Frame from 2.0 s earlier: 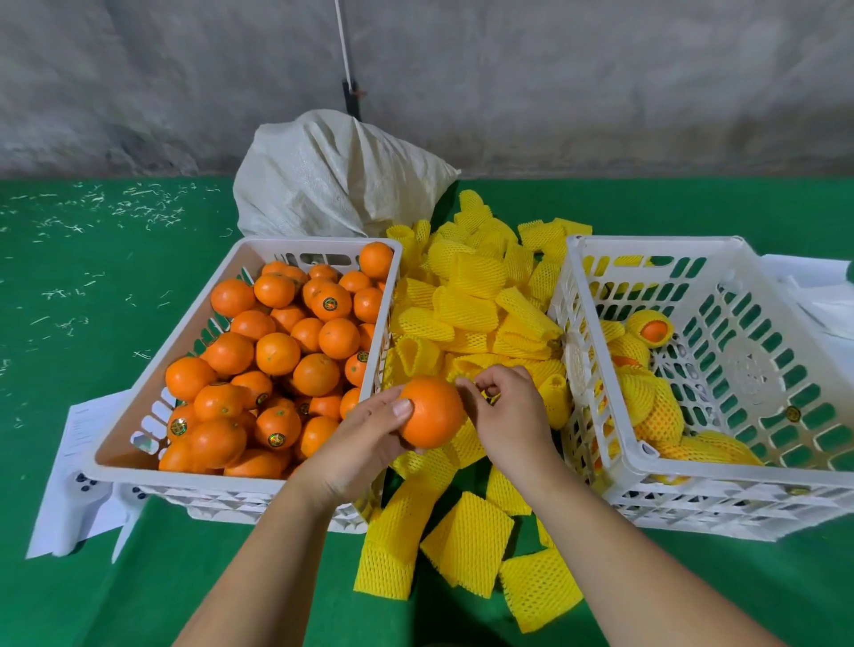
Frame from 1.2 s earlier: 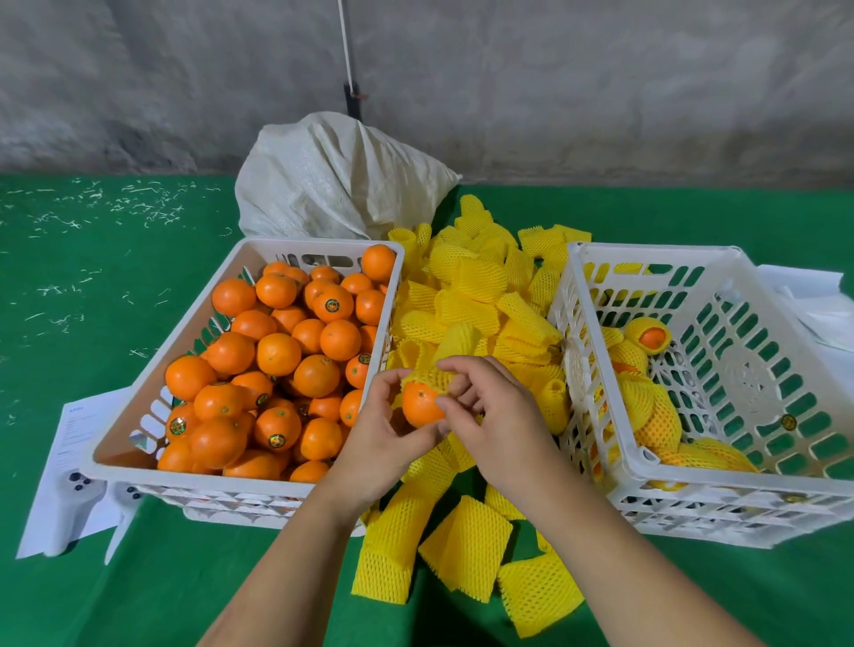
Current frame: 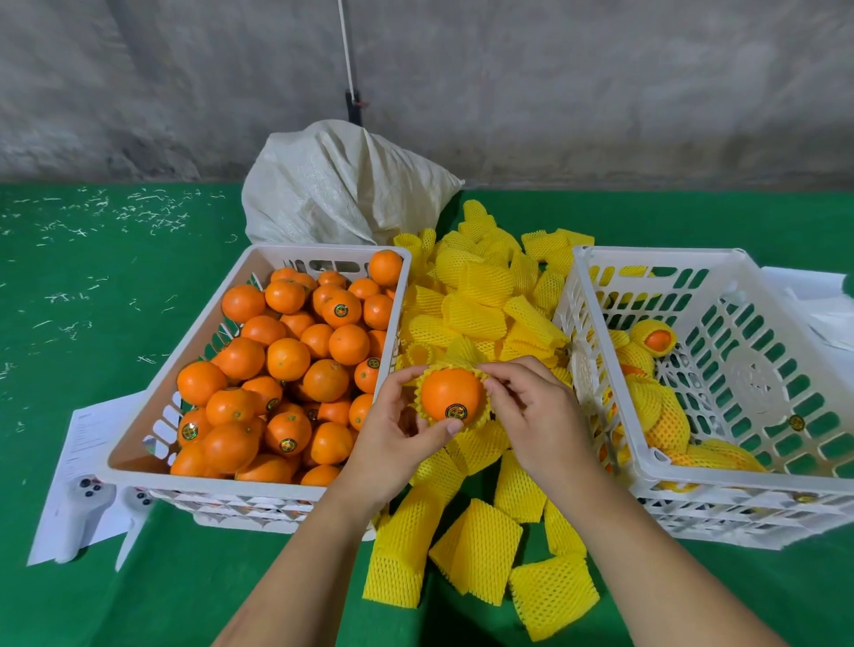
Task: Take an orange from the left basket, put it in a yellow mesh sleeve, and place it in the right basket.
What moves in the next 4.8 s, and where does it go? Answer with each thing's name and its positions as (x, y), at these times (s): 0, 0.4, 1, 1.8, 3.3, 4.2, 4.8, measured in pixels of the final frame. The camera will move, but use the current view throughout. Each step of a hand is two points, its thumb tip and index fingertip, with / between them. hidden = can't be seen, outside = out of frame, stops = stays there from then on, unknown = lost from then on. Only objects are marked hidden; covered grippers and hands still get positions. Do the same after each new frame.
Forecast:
orange with sticker: (451, 396) (442, 401) (428, 396) (427, 390) (639, 364) (628, 323) (628, 323)
yellow mesh sleeve: (456, 365) (452, 375) (437, 371) (425, 377) (637, 358) (631, 317) (631, 317)
yellow mesh sleeve: (520, 487) (520, 487) (520, 487) (520, 487) (520, 487) (530, 476) (500, 453)
right hand: (488, 382)/(480, 365) (468, 403)/(473, 370) (471, 398)/(460, 380) (472, 392)/(459, 362) (651, 375)/(669, 360) (537, 511)/(531, 477) (498, 460)/(495, 445)

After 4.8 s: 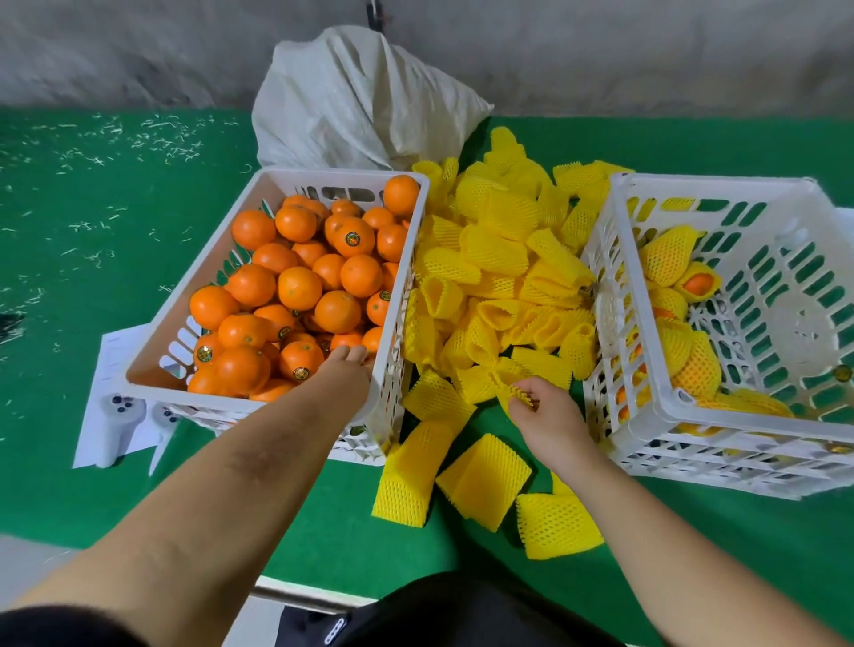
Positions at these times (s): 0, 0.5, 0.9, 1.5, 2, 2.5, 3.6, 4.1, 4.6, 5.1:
orange with sticker: hidden hidden (349, 308) (452, 329) (440, 334) (454, 366) (432, 312) (431, 305) (430, 301) (469, 337)
yellow mesh sleeve: (511, 386) (518, 388) (506, 365) (489, 330) (480, 289) (480, 291) (440, 276) (435, 287) (432, 287) (472, 326)
left hand: (347, 408)/(368, 364) (356, 393)/(373, 353) (364, 328)/(357, 291) (439, 323)/(469, 327) (437, 327)/(436, 301) (475, 364)/(470, 319) (458, 340)/(443, 299) (451, 343)/(429, 304) (450, 333)/(428, 294) (472, 377)/(452, 304)
right hand: (510, 397)/(508, 383) (512, 396)/(509, 383) (504, 368)/(505, 359) (468, 327)/(466, 323) (501, 319)/(500, 307) (523, 311)/(509, 303) (471, 338)/(464, 286) (450, 355)/(468, 314) (472, 347)/(465, 333) (438, 352)/(483, 307)

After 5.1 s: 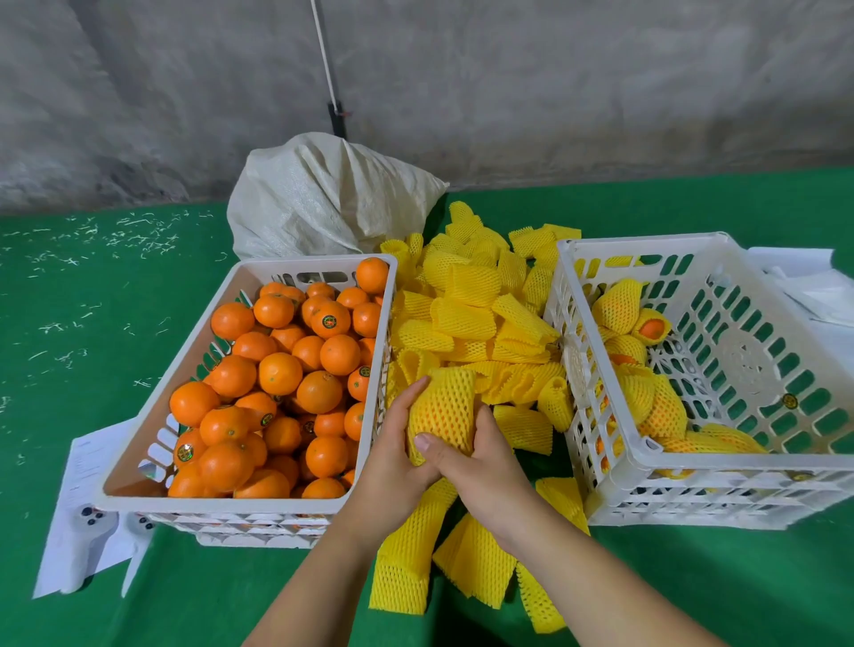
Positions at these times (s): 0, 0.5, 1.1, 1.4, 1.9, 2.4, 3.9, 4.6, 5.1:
orange with sticker: (442, 423) (435, 396) (478, 390) (633, 324) (659, 339) stops
yellow mesh sleeve: (443, 414) (434, 388) (478, 384) (640, 316) (660, 340) stops
orange: hidden hidden hidden hidden hidden (325, 440) (406, 418) (385, 412) (384, 394)
yellow mesh sleeve: (479, 464) (479, 464) (479, 464) (479, 464) (479, 464) (481, 455) (442, 376) (401, 384) (386, 382)
left hand: (454, 447)/(427, 378) (448, 425)/(421, 373) (468, 426)/(441, 356) (343, 395)/(339, 378) (332, 455)/(328, 428) (328, 443)/(315, 423) (404, 398)/(413, 381) (398, 399)/(381, 363) (404, 419)/(376, 378)
right hand: (419, 429)/(457, 378) (467, 418)/(470, 368) (455, 411)/(490, 359) (600, 343)/(656, 325) (507, 427)/(505, 389) (464, 505)/(458, 475) (437, 392)/(446, 374) (410, 422)/(410, 400) (413, 427)/(400, 393)

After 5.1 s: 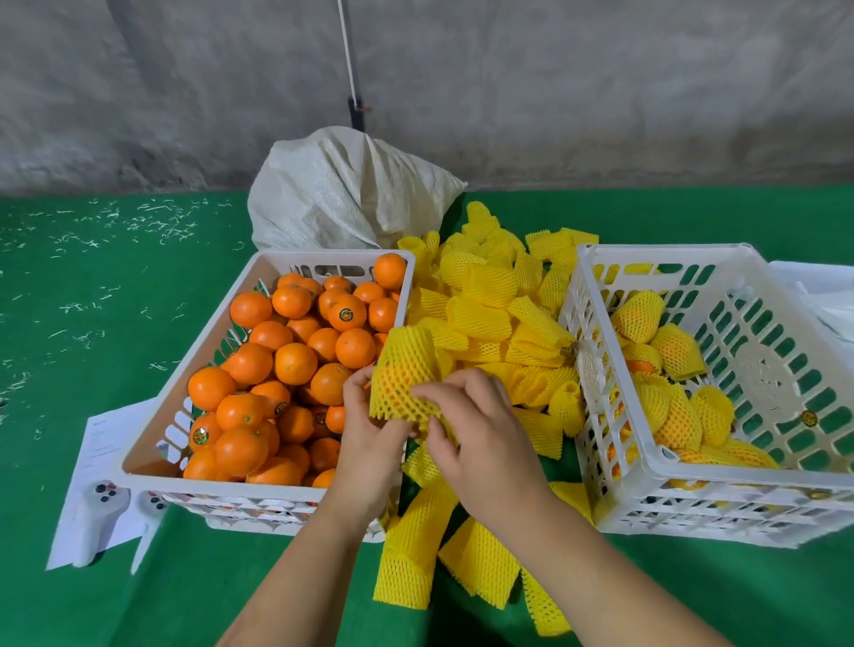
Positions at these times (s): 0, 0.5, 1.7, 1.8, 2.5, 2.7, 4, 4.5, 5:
orange: (404, 388) (410, 394) (620, 320) (620, 320) (620, 320) (620, 320) (620, 320) hidden hidden
yellow mesh sleeve: (406, 376) (412, 385) (621, 322) (621, 322) (621, 322) (621, 322) (621, 322) hidden hidden
orange: hidden hidden hidden hidden (355, 398) (361, 371) (412, 437) (401, 442) (439, 415)
yellow mesh sleeve: (540, 323) (540, 323) (540, 323) (540, 323) (533, 326) (520, 353) (437, 395) (441, 395) (456, 371)
right hand: (430, 422)/(419, 388) (438, 421)/(437, 391) (659, 358)/(690, 330) (618, 359)/(639, 326) (554, 346)/(539, 323) (540, 337)/(530, 328) (442, 396)/(437, 392) (470, 410)/(459, 399) (469, 384)/(454, 371)

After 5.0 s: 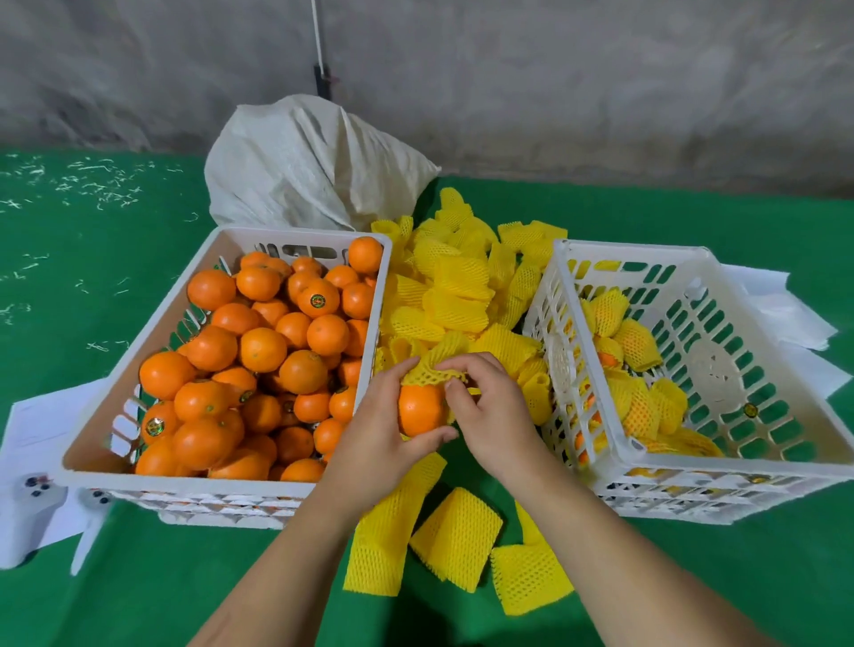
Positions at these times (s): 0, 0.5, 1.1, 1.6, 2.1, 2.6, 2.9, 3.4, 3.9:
orange: (422, 407) (402, 388) (418, 390) (410, 385) (493, 369) hidden hidden hidden hidden
yellow mesh sleeve: (439, 363) (412, 353) (417, 366) (409, 376) (489, 364) hidden hidden hidden hidden
orange: hidden hidden hidden hidden hidden hidden hidden (314, 389) (421, 433)
yellow mesh sleeve: (530, 524) (530, 524) (530, 524) (530, 524) (530, 524) (530, 524) (530, 524) (526, 486) (464, 404)
left hand: (459, 431)/(418, 354) (424, 408)/(388, 344) (421, 406)/(407, 356) (417, 416)/(381, 363) (401, 399)/(364, 346) (336, 441)/(323, 408) unknown
right hand: (451, 375)/(437, 362) (434, 389)/(421, 372) (447, 385)/(430, 359) (439, 390)/(457, 365) (485, 362)/(521, 340) (626, 397)/(635, 408) (577, 392)/(586, 363) (529, 539)/(509, 482) (457, 455)/(486, 359)

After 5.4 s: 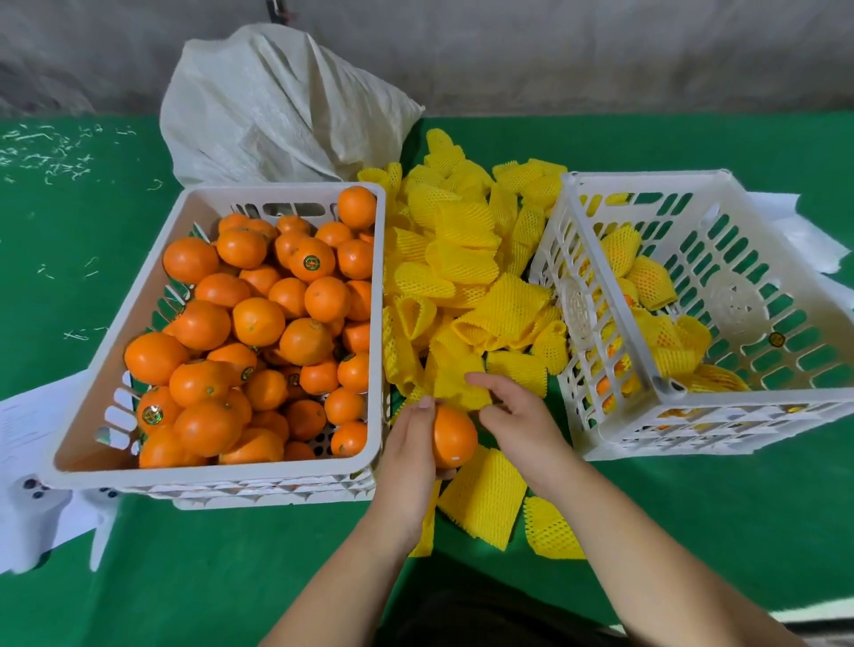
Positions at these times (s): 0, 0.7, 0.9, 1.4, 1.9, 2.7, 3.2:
orange: (450, 436) (469, 431) (458, 427) (439, 410) (456, 413) (464, 393) (446, 364)
yellow mesh sleeve: (456, 370) (489, 371) (469, 361) (464, 366) (462, 365) (478, 353) (450, 349)
left hand: (421, 394)/(440, 393) (442, 387)/(457, 397) (436, 392)/(438, 364) (451, 405)/(431, 388) (489, 428)/(443, 382) (483, 409)/(428, 349) (468, 405)/(419, 368)
right hand: (477, 407)/(461, 375) (503, 409)/(505, 361) (496, 414)/(477, 368) (491, 418)/(474, 389) (501, 404)/(483, 386) (507, 399)/(496, 355) (494, 404)/(477, 378)

